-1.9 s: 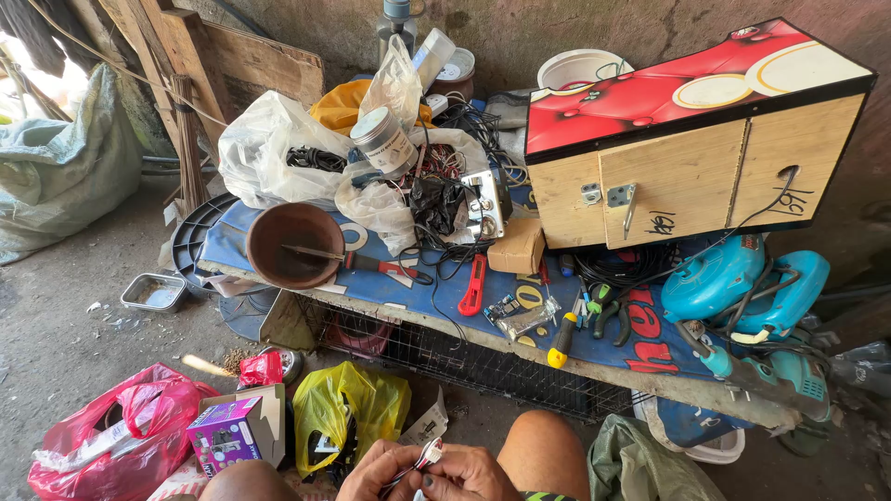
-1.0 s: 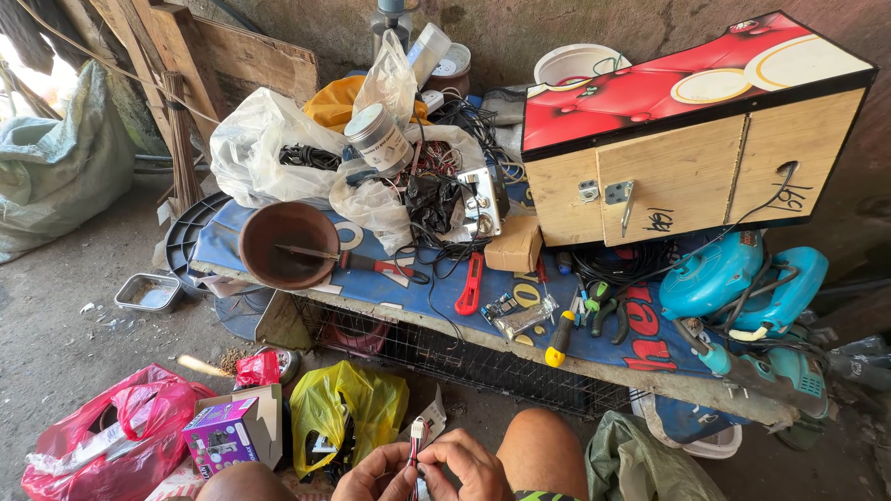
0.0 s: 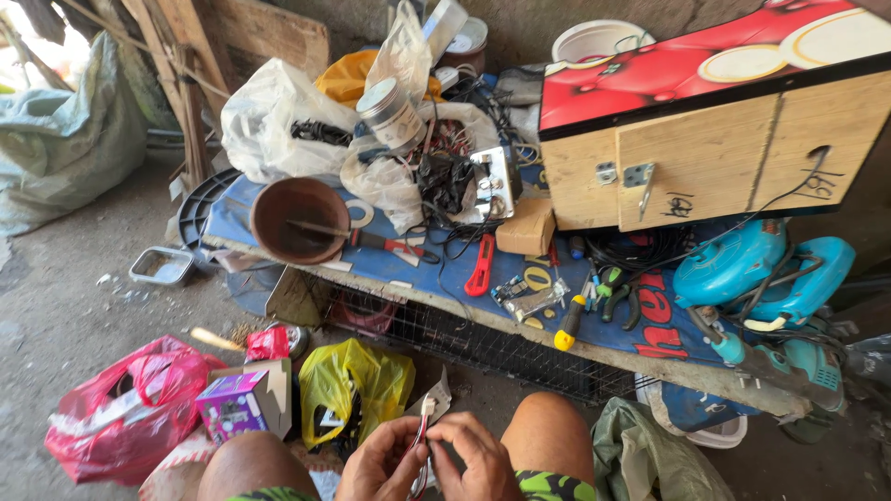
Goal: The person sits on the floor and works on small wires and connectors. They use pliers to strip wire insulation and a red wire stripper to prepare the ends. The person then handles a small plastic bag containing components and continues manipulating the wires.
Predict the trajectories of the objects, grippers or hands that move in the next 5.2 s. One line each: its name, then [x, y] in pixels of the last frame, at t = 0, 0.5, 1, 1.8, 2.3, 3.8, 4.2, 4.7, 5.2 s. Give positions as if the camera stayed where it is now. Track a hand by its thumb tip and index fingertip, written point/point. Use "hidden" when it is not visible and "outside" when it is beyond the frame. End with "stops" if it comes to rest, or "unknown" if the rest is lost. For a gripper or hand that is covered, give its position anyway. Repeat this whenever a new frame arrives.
red, white and black wire harness with white connector: [422, 429] [428, 433] [415, 412] [410, 402] [400, 413] [410, 354] [367, 354] [456, 394] [492, 378]
left hand: [422, 450]/[422, 423] [424, 448]/[429, 425] [406, 439]/[419, 422] [408, 408]/[425, 406] [381, 425]/[384, 423] [153, 425]/[166, 418] [113, 439]/[128, 418] [444, 414]/[441, 390] [409, 375]/[414, 373]
right hand: [434, 448]/[434, 432] [442, 448]/[442, 439] [526, 368]/[528, 370] [412, 396]/[402, 385] [416, 403]/[409, 386] [531, 275]/[524, 276] [500, 308]/[486, 306] [475, 365]/[463, 350] [568, 377]/[556, 362]

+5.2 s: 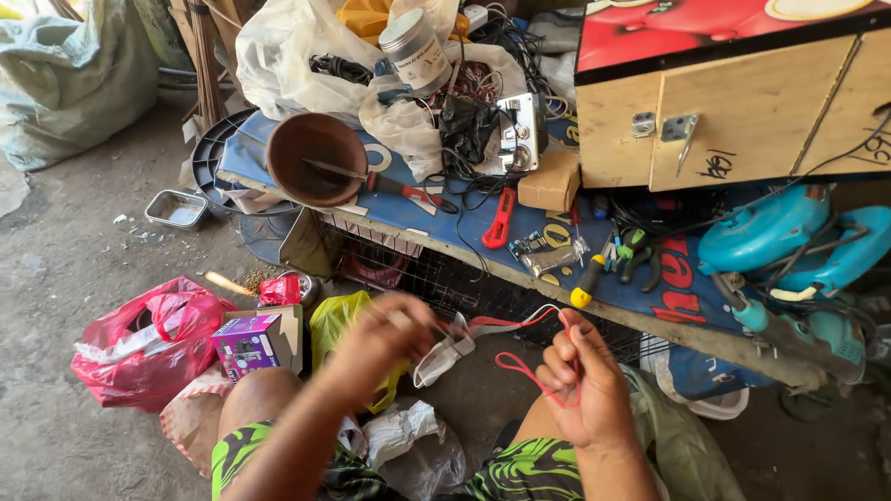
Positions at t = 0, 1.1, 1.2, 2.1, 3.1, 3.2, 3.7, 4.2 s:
red, white and black wire harness with white connector: [501, 331] [375, 300] [367, 313] [408, 352] [433, 357] [431, 360] [437, 367] [433, 359]
left hand: [418, 323]/[423, 322] [241, 203]/[262, 208] [189, 198]/[215, 205] [417, 327]/[429, 305] [431, 335]/[444, 317] [433, 335]/[443, 319] [426, 337]/[437, 319] [433, 321]/[445, 305]
right hand: [579, 335]/[568, 320] [443, 352]/[427, 355] [464, 369]/[449, 370] [451, 335]/[439, 305] [454, 344]/[451, 341] [448, 344]/[445, 341] [459, 346]/[452, 337] [455, 336]/[449, 333]

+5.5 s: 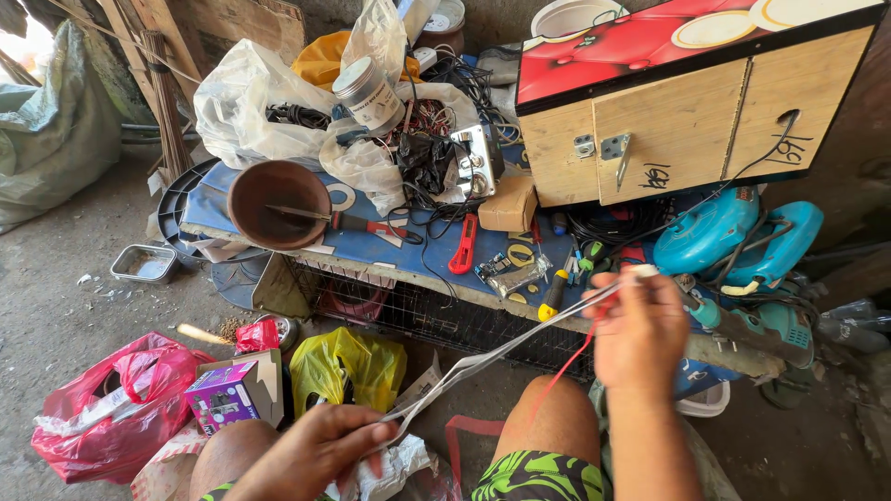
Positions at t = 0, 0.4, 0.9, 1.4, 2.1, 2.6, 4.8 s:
red, white and black wire harness with white connector: [515, 348] [503, 338] [411, 398] [399, 417] [397, 395] [322, 366] [316, 409]
left hand: [386, 431]/[388, 455] [257, 414]/[262, 409] [398, 390]/[402, 352] [405, 384]/[407, 352] [353, 353]/[356, 333] [121, 303]/[121, 289] [305, 392]/[307, 378]
right hand: [632, 276]/[633, 270] [688, 270]/[690, 265] [413, 382]/[405, 374] [404, 397]/[410, 379] [402, 410]/[392, 410] [430, 403]/[418, 409] [486, 245]/[480, 240]

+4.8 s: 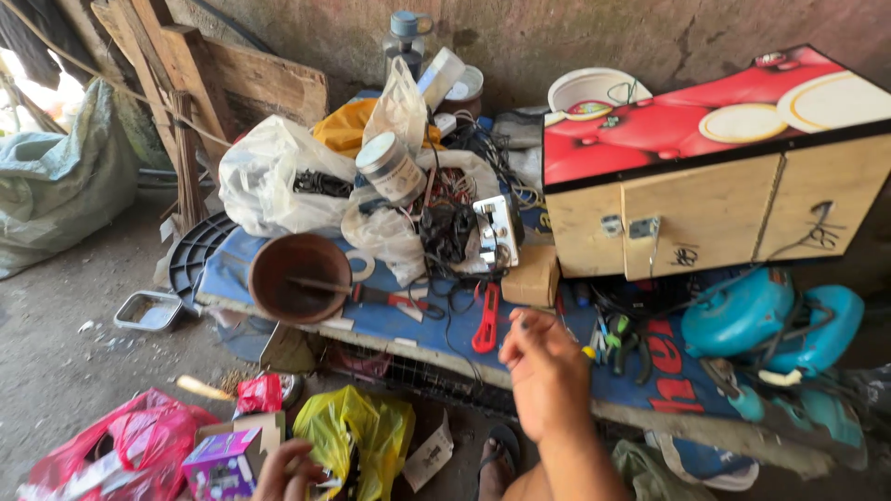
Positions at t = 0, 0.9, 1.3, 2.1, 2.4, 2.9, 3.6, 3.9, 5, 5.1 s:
red, white and black wire harness with white connector: [327, 482] [449, 471] [451, 477] [456, 475] outside [474, 470] [471, 496] [437, 463] [396, 472] [402, 465]
dark green-handled long-nose pliers: [633, 347] [633, 347] [633, 347] [633, 347] [633, 347] [633, 347] [633, 347] [633, 347] [652, 400] [662, 415]
left hand: [316, 462]/[319, 445] [452, 468]/[456, 460] [455, 464]/[455, 444] [449, 463]/[456, 444] [453, 455]/[458, 447] [476, 477]/[485, 476] [477, 464]/[483, 458] [454, 451]/[460, 453] [405, 453]/[408, 453] [407, 452]/[415, 456]
right hand: [522, 325]/[515, 318] [476, 489]/[477, 484] [470, 477]/[466, 475] [468, 465]/[460, 460] [463, 479]/[452, 467] [488, 461]/[479, 462] [492, 449]/[489, 453] [562, 402]/[557, 400] [688, 417]/[662, 423] [694, 454]/[659, 450]

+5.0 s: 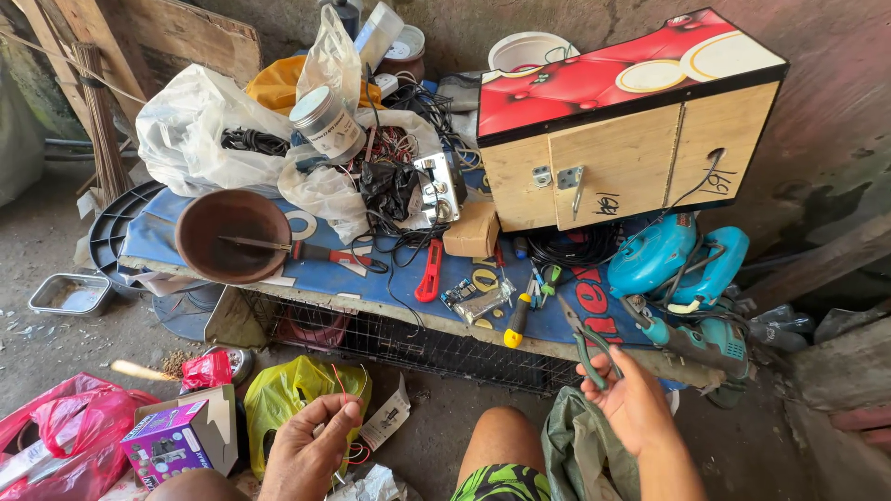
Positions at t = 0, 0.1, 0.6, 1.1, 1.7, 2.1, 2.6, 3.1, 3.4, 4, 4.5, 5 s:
red, white and black wire harness with white connector: [348, 424] [354, 417] [391, 415] [371, 410] [374, 435] [363, 438] [365, 440] [360, 424] [374, 419] [382, 428] [387, 436] [401, 435]
dark green-handled long-nose pliers: [583, 338] [590, 348] [418, 452] [418, 428] [420, 427] [421, 429] [421, 433] [416, 435] [417, 430] [414, 431] [416, 431] [422, 439]
left hand: [355, 406]/[360, 407] [357, 404]/[367, 409] [388, 416]/[399, 418] [380, 394]/[392, 394] [369, 398]/[386, 403] [359, 393]/[385, 407] [368, 400]/[376, 404] [377, 404]/[375, 405] [387, 410]/[382, 411] [394, 414]/[391, 416] [399, 422]/[397, 425] [411, 433]/[411, 443]
right hand: [614, 350]/[594, 359] [618, 380]/[590, 380] [436, 446]/[404, 441] [417, 449]/[407, 449] [425, 448]/[424, 450] [424, 445]/[429, 451] [422, 447]/[427, 449] [422, 452]/[415, 443] [421, 448]/[415, 448] [418, 451]/[410, 443] [417, 458]/[418, 423] [406, 449]/[413, 450]

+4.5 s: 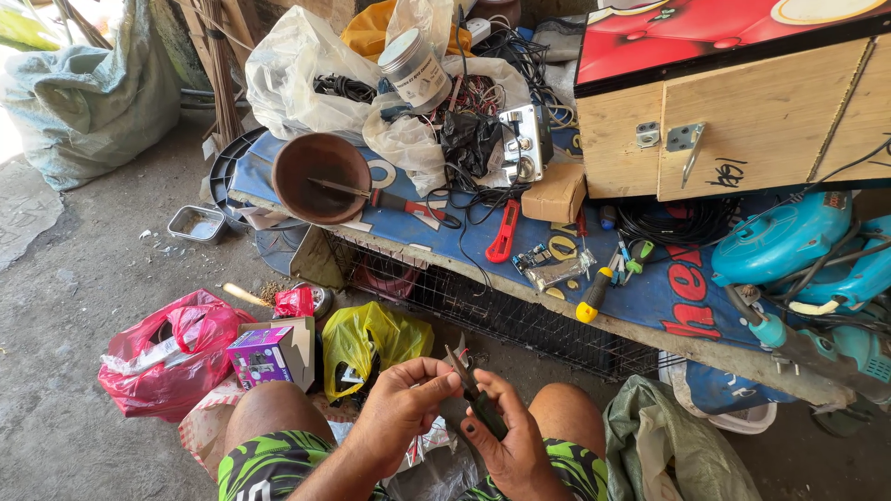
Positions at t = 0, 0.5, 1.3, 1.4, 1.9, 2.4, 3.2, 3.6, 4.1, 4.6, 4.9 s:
red, white and black wire harness with white connector: [443, 390] [455, 392] [450, 398] [449, 395] [452, 390] [478, 405] [433, 384] [432, 371] [429, 370] [422, 375] [419, 385]
dark green-handled long-nose pliers: [472, 391] [478, 400] [689, 309] [703, 309] [688, 309] [688, 309] [708, 322] [490, 364] [458, 377] stops
left hand: [456, 379]/[453, 382] [466, 392]/[465, 401] [444, 381]/[453, 391] [444, 379]/[455, 390] [450, 384]/[456, 397] [473, 403]/[469, 419] [452, 365]/[455, 372] [443, 350]/[446, 359] [432, 361]/[436, 370] stops
right hand: [470, 416]/[473, 384] [459, 407]/[465, 409] [657, 331]/[688, 308] [673, 323]/[713, 290] [479, 386]/[471, 369] [510, 390]/[505, 382] [717, 338]/[693, 342] [507, 398]/[488, 388] [475, 408]/[455, 397] [462, 416]/[457, 381] [460, 415]/[461, 383]

